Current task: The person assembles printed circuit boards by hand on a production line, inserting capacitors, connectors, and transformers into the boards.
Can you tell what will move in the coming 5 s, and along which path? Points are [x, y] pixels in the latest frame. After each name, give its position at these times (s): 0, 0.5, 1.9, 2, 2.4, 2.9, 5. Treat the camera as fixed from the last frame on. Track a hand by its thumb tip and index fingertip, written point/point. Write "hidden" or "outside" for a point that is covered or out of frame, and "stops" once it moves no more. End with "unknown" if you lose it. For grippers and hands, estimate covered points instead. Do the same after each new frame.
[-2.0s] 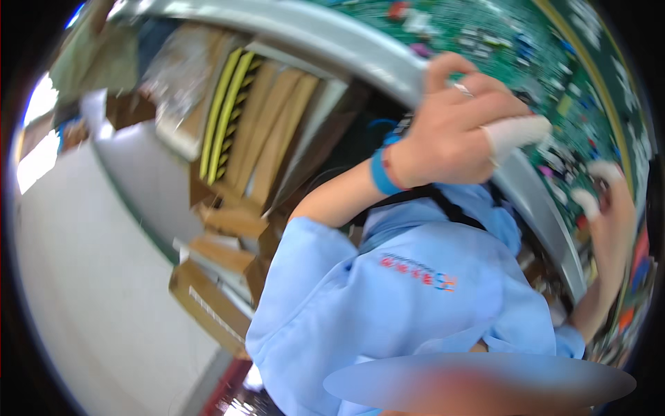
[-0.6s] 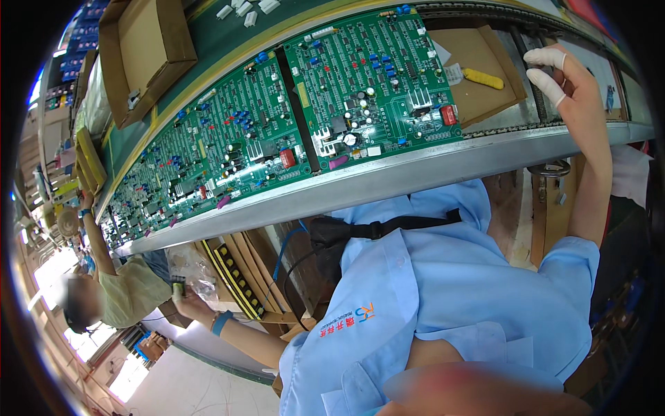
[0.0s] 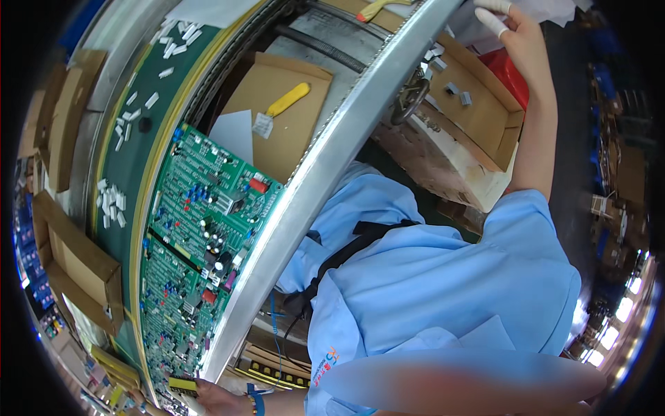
yellow and black transformer: [183, 385] [176, 361] [183, 364] [187, 362] [184, 369] [180, 358] [220, 233]
silver heatsink with transistor: [451, 89] [445, 94] [354, 45] [319, 72] [259, 193] [264, 213] hidden
left hand: [186, 400]/[169, 385] [187, 358]/[160, 356] [191, 359]/[168, 344] [188, 363]/[165, 346] [209, 374]/[182, 357] [218, 359]/[186, 344] [232, 236]/[204, 212]
right hand: [476, 17]/[472, 8] [449, 101]/[451, 85] [385, 41]/[361, 5] [343, 67]/[312, 35] [253, 214]/[217, 215] [256, 226]/[233, 236] unknown

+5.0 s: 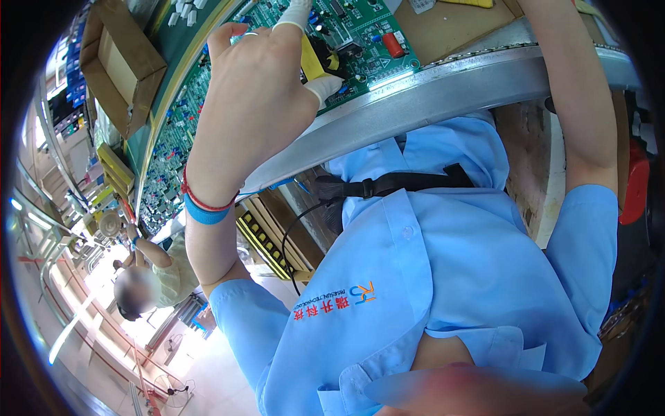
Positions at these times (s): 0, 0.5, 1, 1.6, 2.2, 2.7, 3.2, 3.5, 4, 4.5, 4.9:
green circuit board: [338, 31] [338, 31] [374, 18] outside hidden hidden hidden hidden hidden hidden hidden
green circuit board: [197, 94] [197, 94] [197, 94] [197, 94] [197, 94] [214, 115] [291, 52] [335, 26] stops
yellow and black transformer: [317, 59] [333, 63] [403, 35] hidden hidden hidden hidden hidden hidden hidden hidden
left hand: [319, 80]/[301, 35] [323, 88]/[302, 30] [382, 60]/outside outside [169, 161]/[148, 145] [201, 136]/[197, 110] [250, 71]/[255, 40] [282, 46]/[297, 19] [274, 40]/[289, 5] [269, 56]/[286, 11] [262, 62]/[274, 10]

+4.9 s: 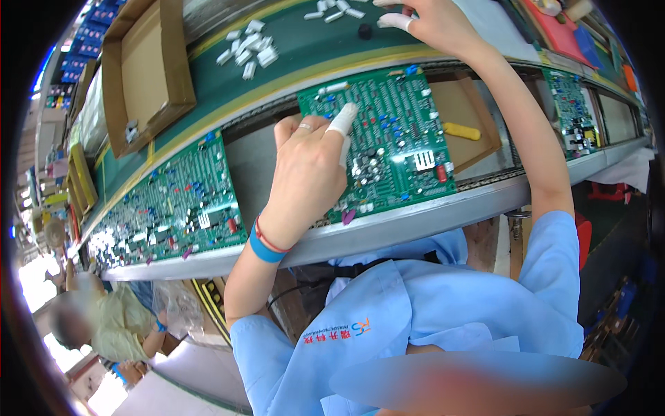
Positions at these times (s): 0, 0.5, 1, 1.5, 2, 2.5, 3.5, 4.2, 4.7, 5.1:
small black round component: [365, 31] [344, 171] [348, 183] [350, 177] hidden hidden hidden hidden hidden hidden
small finned silver heatsink: hidden hidden hidden hidden [140, 120] [117, 111] [333, 187] [351, 191] [346, 190] [341, 190]
left hand: [317, 153]/[346, 112] [263, 148]/[245, 102] [251, 145]/[241, 107] [127, 145]/[126, 133] [137, 124]/[137, 119] [113, 113]/[113, 102] [319, 191]/[340, 152] [327, 196]/[352, 160] [140, 281]/[127, 275] [215, 296]/[203, 295]
right hand: [387, 19]/[388, 3] [360, 167]/[339, 157] [367, 182]/[339, 170] [362, 168]/[331, 144] outside outside [352, 24]/[380, 39] [450, 76]/[448, 81] [493, 86]/[476, 83] [403, 132]/[389, 122]

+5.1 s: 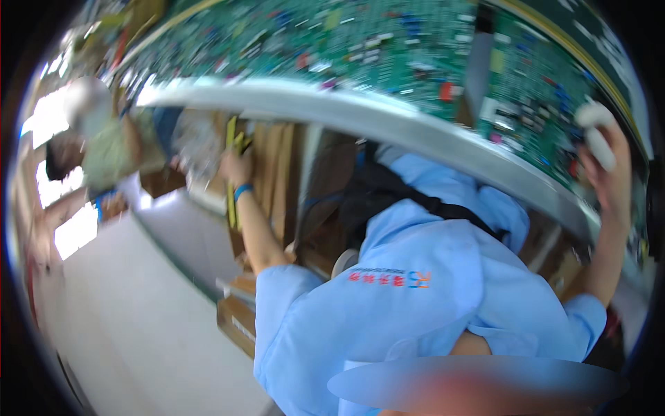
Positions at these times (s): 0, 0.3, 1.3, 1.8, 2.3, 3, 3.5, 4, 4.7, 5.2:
black cylindrical capacitor: [582, 135] [566, 150] [524, 137] [528, 135] stops
white plastic connector: hidden hidden hidden hidden hidden outside [552, 136] [537, 157] stops
left hand: [241, 153]/[229, 147] [242, 144]/[229, 141] [244, 148]/[230, 142] [244, 146]/[230, 141] [244, 143]/[231, 140] [246, 148]/[233, 143] [242, 146]/[230, 142] [245, 145]/[231, 138] [244, 146]/[230, 141] [238, 139]/[224, 141]
right hand: [571, 117]/[559, 99] [568, 161]/[561, 140] [547, 163]/[534, 140] [540, 148]/[538, 134] [544, 161]/[537, 139] outside [556, 143]/[556, 121] [541, 161]/[545, 153] [539, 166]/[541, 158] unknown

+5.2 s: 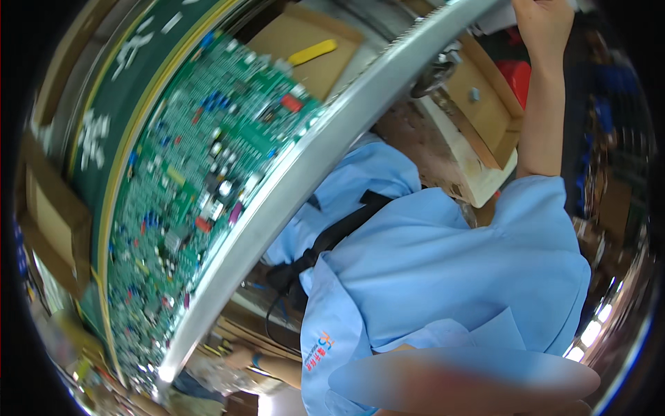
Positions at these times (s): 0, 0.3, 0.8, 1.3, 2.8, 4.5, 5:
silver heatsink with transistor: [475, 95] [475, 95] [495, 69] [274, 135] [243, 164] hidden hidden
yellow and black transformer: [222, 347] [223, 348] [220, 347] [217, 346] [189, 306] [267, 101] [269, 111]
left hand: [227, 345]/[225, 355] [221, 337]/[215, 347] [225, 344]/[222, 354] [228, 348]/[225, 353] [233, 338]/[185, 273] [247, 164]/[217, 75] [252, 171]/[216, 95]
right hand: outside [481, 84]/[487, 77] [500, 66]/[489, 58] [293, 135]/[256, 131] [272, 157]/[233, 147] unknown

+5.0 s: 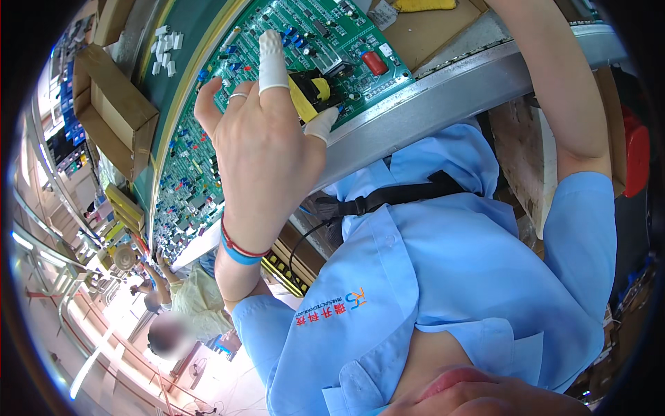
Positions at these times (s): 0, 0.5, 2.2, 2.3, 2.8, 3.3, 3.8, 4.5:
green circuit board: [322, 52] [340, 29] outside outside hidden hidden hidden hidden
green circuit board: [195, 146] [195, 146] [195, 146] [195, 146] [195, 146] [227, 131] [301, 59] [301, 59]
yellow and black transformer: [310, 94] [329, 78] hidden hidden hidden hidden hidden hidden
long white plastic connector: hidden hidden hidden hidden outside outside outside [228, 33]
left hand: [319, 116]/[284, 32] [353, 91]/[312, 17] [195, 137]/[166, 111] [194, 140]/[166, 116] [182, 175]/[163, 162] [213, 154]/[191, 135] [198, 13]/[204, 9] [173, 16]/[169, 22]

